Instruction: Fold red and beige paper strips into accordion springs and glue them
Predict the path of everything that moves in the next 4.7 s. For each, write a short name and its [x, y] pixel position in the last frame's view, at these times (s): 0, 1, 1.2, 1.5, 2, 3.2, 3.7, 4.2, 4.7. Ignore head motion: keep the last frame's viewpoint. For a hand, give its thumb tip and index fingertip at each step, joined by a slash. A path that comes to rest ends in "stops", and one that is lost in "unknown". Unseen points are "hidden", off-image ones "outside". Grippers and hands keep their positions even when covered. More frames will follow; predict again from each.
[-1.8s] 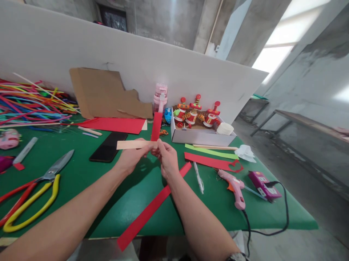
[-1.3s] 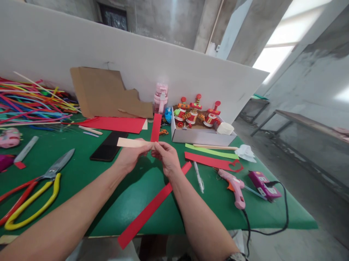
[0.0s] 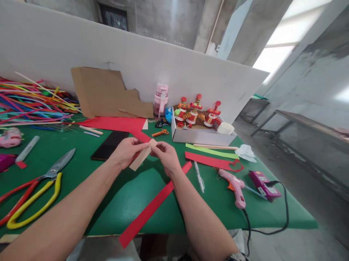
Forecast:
red and beige folded paper strips: [151, 144] [150, 147] [150, 148] [151, 147] [154, 150] [160, 137] [155, 142] [152, 142] [155, 142]
left hand: [153, 143]/[149, 145] [150, 146]/[146, 147] [151, 145]/[149, 144] [151, 144]/[150, 143] [151, 145]/[154, 148] [158, 143]/[160, 138] [156, 143]/[153, 143] [153, 143]/[149, 143] [157, 146]/[155, 146]
right hand: [150, 145]/[153, 147] [151, 144]/[151, 147] [151, 145]/[151, 148] [152, 144]/[152, 148] [157, 145]/[157, 147] [159, 140]/[163, 142] [156, 141]/[157, 143] [152, 145]/[154, 146] [155, 143]/[157, 145]

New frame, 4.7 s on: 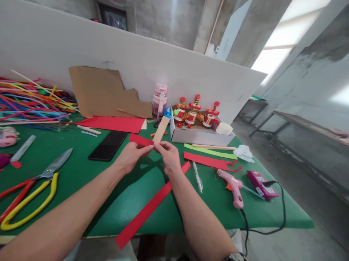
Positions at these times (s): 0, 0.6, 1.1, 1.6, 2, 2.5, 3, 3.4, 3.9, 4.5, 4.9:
red and beige folded paper strips: [153, 142] [152, 142] [155, 139] [155, 139] [148, 145] [147, 146] [149, 151] [151, 153] [149, 149] stops
left hand: [155, 146]/[153, 146] [154, 145]/[153, 146] [152, 142]/[148, 141] [145, 136]/[142, 133] [149, 146]/[146, 146] [149, 146]/[148, 146] [150, 147]/[151, 150] [149, 146]/[154, 150] [148, 145]/[150, 145] [153, 148]/[145, 152] [151, 144]/[144, 151]
right hand: [154, 142]/[156, 145] [152, 142]/[153, 144] [156, 141]/[155, 139] [156, 140]/[154, 138] [148, 148]/[146, 147] [148, 149]/[144, 148] [151, 148]/[146, 148] [154, 145]/[151, 148] [153, 146]/[151, 145] [153, 147]/[154, 148] [152, 147]/[154, 148]

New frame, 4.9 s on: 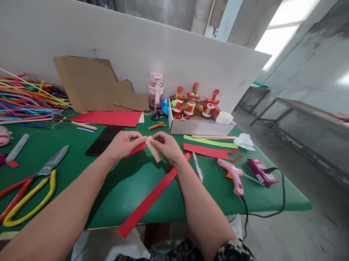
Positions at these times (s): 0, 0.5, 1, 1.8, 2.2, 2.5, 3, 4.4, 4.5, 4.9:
red and beige folded paper strips: [148, 142] [149, 146] [138, 131] [151, 137] [150, 139] [160, 135] [159, 138] [154, 133] [153, 132] [152, 136]
left hand: [148, 137]/[143, 145] [151, 143]/[147, 145] [140, 128]/[138, 131] [151, 133]/[147, 136] [151, 134]/[147, 139] [152, 133]/[155, 133] [153, 140]/[157, 143] [155, 134]/[151, 143] [154, 133]/[150, 143] [154, 135]/[151, 140]
right hand: [150, 140]/[152, 141] [147, 139]/[149, 141] [151, 137]/[151, 135] [151, 134]/[151, 134] [149, 136]/[150, 136] [159, 131]/[160, 134] [158, 134]/[159, 136] [152, 134]/[153, 134] [153, 134]/[153, 135] [153, 136]/[151, 137]

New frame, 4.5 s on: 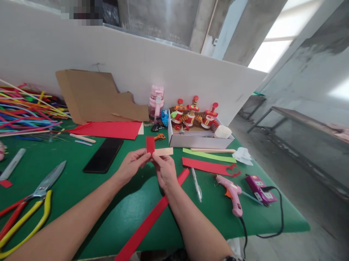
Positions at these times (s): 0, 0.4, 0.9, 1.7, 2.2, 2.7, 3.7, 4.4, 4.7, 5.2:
red and beige folded paper strips: [153, 151] [151, 153] [151, 151] [148, 154] [149, 154] [152, 160] [147, 162] [149, 154] [152, 150] [151, 153]
left hand: [153, 152]/[149, 161] [154, 154]/[150, 157] [151, 153]/[148, 155] [152, 154]/[150, 153] [152, 154]/[149, 156] [148, 157]/[153, 159] [150, 156]/[145, 161] [136, 138]/[140, 147] [147, 147]/[146, 149] [149, 153]/[144, 157]

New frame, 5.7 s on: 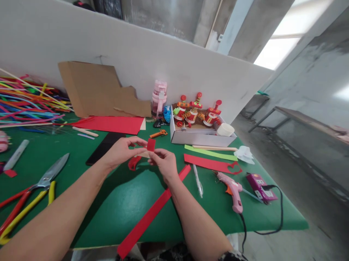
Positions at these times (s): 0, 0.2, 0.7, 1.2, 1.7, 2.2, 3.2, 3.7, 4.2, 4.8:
red and beige folded paper strips: [149, 150] [148, 151] [149, 152] [150, 156] [159, 145] [150, 147] [145, 149] [154, 145] [153, 149] [150, 149]
left hand: [148, 148]/[147, 145] [150, 151]/[148, 151] [151, 150]/[150, 151] [148, 153]/[152, 155] [145, 138]/[148, 137] [153, 148]/[153, 147] [149, 153]/[149, 154] [150, 143]/[146, 150] [147, 141]/[145, 146] [152, 149]/[148, 150]
right hand: [149, 151]/[151, 152] [147, 152]/[149, 153] [149, 150]/[150, 152] [152, 151]/[152, 153] [161, 144]/[164, 145] [152, 149]/[154, 149] [147, 153]/[147, 155] [155, 145]/[156, 148] [152, 149]/[153, 151] [148, 151]/[146, 152]

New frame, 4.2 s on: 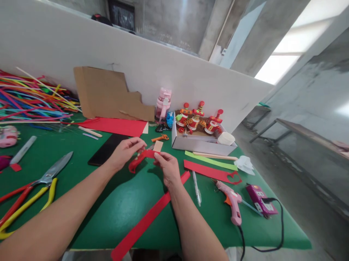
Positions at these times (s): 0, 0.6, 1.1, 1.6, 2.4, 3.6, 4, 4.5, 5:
left hand: [148, 144]/[146, 149] [153, 153]/[148, 154] [151, 154]/[151, 155] [148, 154]/[153, 159] [156, 152]/[156, 153] [156, 155]/[147, 161] [154, 156]/[144, 163] [155, 155]/[145, 159] [153, 154]/[141, 159]
right hand: [153, 152]/[154, 154] [149, 154]/[147, 156] [150, 154]/[148, 156] [153, 154]/[151, 158] [155, 151]/[154, 153] [153, 153]/[155, 155] [154, 153]/[156, 155] [154, 152]/[155, 152] [150, 155]/[149, 156]

